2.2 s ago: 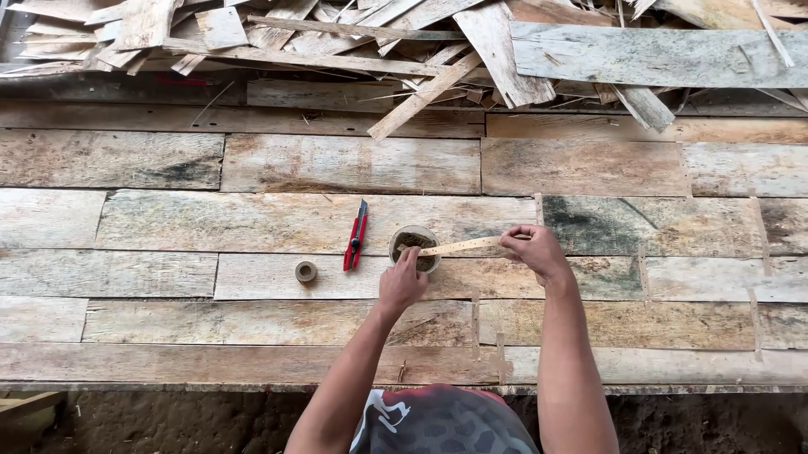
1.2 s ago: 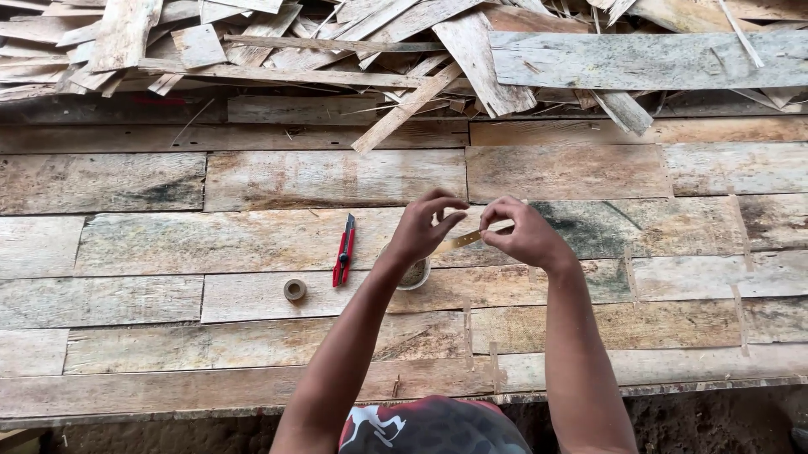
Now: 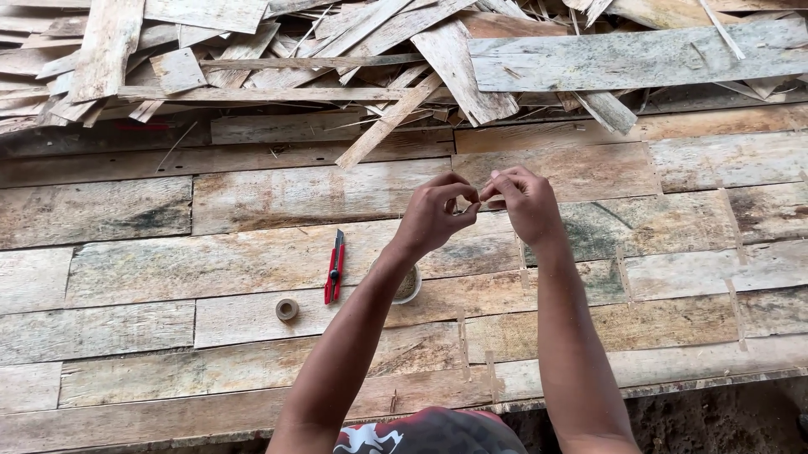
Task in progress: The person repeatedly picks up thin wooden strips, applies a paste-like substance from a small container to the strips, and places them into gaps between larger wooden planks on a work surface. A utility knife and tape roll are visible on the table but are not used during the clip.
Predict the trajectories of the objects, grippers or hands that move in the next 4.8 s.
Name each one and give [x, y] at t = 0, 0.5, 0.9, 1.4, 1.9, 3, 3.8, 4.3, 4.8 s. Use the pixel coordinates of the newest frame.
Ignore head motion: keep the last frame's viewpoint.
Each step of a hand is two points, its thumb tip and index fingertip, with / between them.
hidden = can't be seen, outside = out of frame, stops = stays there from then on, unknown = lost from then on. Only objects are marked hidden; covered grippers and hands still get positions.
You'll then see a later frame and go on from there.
long brown paper tape strip: [480, 206] [468, 199] [472, 190] [473, 176] [464, 179] [458, 200] stops
left hand: [477, 207]/[477, 203] [467, 187]/[467, 184] [465, 162]/[465, 159] [476, 150]/[476, 147] [465, 131]/[465, 128] [448, 154]/[448, 153] [447, 149]/[447, 149] stops
right hand: [491, 173]/[484, 194] [487, 187]/[481, 189] [472, 192]/[476, 183] [464, 211]/[471, 191] [455, 224]/[458, 211] [464, 222]/[470, 220] stops

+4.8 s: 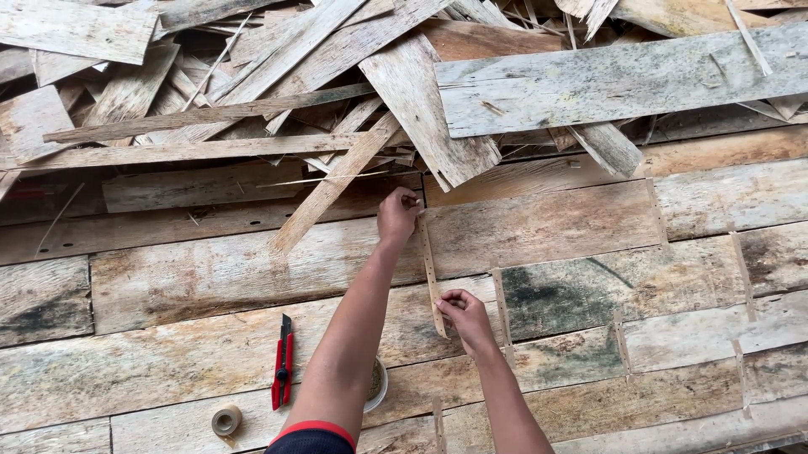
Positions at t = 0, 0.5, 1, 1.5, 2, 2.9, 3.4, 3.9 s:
left hand: [420, 209]/[413, 198] [424, 211]/[418, 210] [412, 232]/[419, 215] [411, 238]/[424, 215] [413, 244]/[425, 216] [411, 258]/[427, 235] [407, 268]/[428, 244] [409, 276]/[427, 256]

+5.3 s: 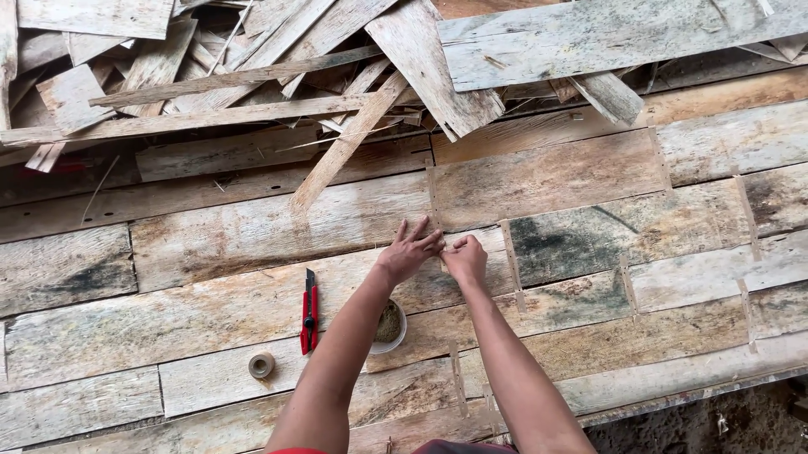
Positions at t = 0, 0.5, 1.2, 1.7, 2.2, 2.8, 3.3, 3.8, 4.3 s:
short brown paper tape piece: hidden hidden hidden [452, 276] [436, 323] [428, 345] [421, 342] [417, 360] [403, 354]
left hand: [414, 261]/[439, 250] [417, 261]/[440, 251] [419, 263]/[436, 255] [442, 250]/[448, 243] [439, 303]/[445, 293] [426, 344]/[426, 344] [423, 352]/[419, 349] [414, 349]/[417, 319] [401, 343]/[399, 296]
right hand: [438, 248]/[452, 251] [444, 250]/[455, 250] [432, 262]/[434, 259] [480, 255]/[479, 249] [465, 295]/[461, 290] [457, 296]/[454, 296] [451, 300]/[449, 300] [408, 348]/[416, 332] [407, 341]/[411, 327]

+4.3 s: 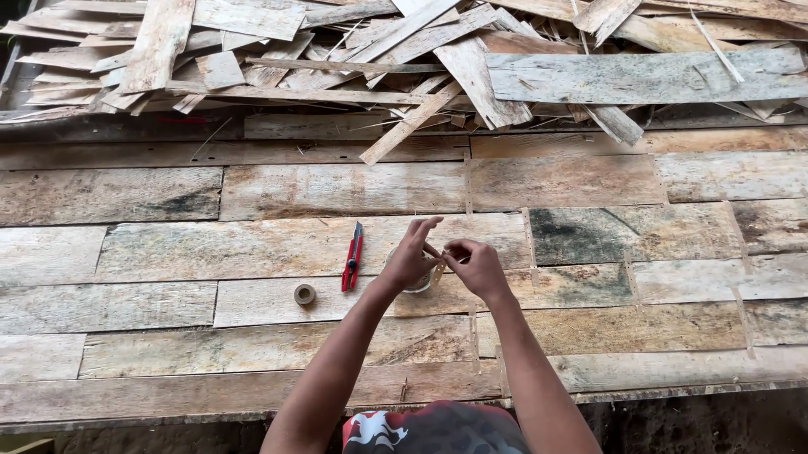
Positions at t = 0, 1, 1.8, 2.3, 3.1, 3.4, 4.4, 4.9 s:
short brown paper tape piece: [438, 269] [414, 265] [412, 270] [423, 265] [454, 235] [462, 211] [472, 146] [471, 146]
left hand: [437, 261]/[443, 216] [384, 238]/[382, 226] [425, 306]/[422, 266] [420, 300]/[413, 257] [430, 281]/[421, 255] [451, 219]/[440, 220] [456, 152]/[457, 149] [458, 150]/[458, 149]
right hand: [443, 256]/[447, 248] [427, 261]/[429, 259] [429, 267]/[435, 260] [433, 267]/[440, 260] [467, 233]/[481, 226] [478, 213]/[492, 208] [484, 149]/[490, 151] [484, 152]/[486, 150]

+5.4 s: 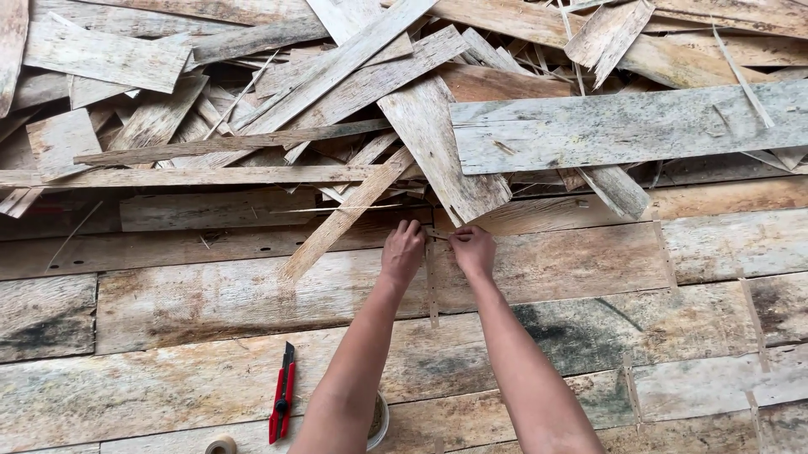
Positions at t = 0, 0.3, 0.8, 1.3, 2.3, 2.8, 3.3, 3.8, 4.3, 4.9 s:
wide whitish veneer offcut: [442, 150] [442, 150] [442, 150] [442, 150] [492, 112] stops
left hand: [420, 240]/[421, 239] [421, 254]/[423, 235] [419, 262]/[432, 237] [419, 266]/[437, 238] [422, 270]/[442, 237] [409, 272]/[425, 238] [381, 311]/[389, 283] [369, 330]/[379, 302] [381, 330]/[391, 296] [380, 330]/[391, 296]
right hand: [451, 240]/[453, 236] [447, 239]/[452, 236] [455, 236]/[456, 234] [457, 266]/[442, 237] [556, 159]/[552, 164] [442, 260]/[438, 240] [443, 291]/[433, 266] [435, 284]/[425, 252] [439, 280]/[425, 253] [445, 268]/[440, 242]

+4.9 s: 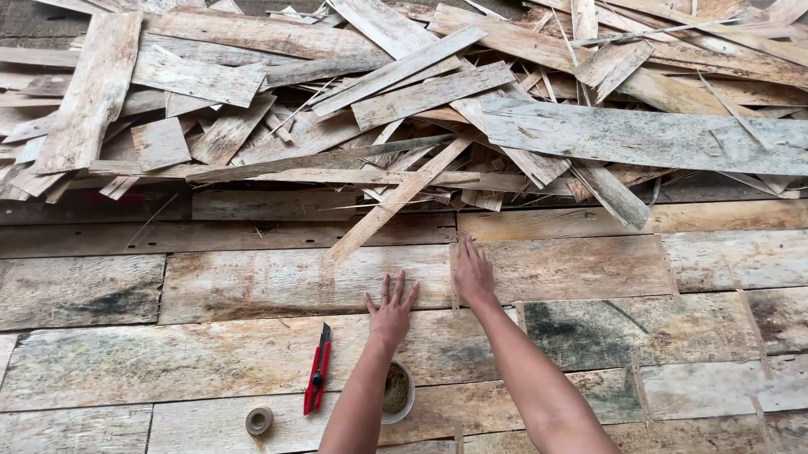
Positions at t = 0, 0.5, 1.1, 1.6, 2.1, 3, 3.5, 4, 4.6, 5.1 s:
brown tape roll: [259, 421] [259, 421] [262, 413] [264, 406] [281, 397] [315, 406] [316, 425] [320, 417] [325, 418] [334, 429]
left hand: [408, 315]/[418, 286] [397, 308]/[401, 300] [265, 402]/[284, 409] [266, 419]/[251, 398] [294, 418]/[283, 393] [298, 411]/[311, 403] [316, 436]/[317, 429] [331, 429]/[329, 421] [343, 439]/[338, 434] [332, 435]/[333, 426]
right hand: [466, 265]/[461, 242] [449, 292]/[448, 288] [417, 396]/[420, 388] [373, 426]/[376, 419] [329, 450]/[332, 440] [337, 433]/[338, 422] [336, 442]/[341, 444] outside/[328, 429] [338, 435]/[348, 430] [350, 441]/[357, 437]

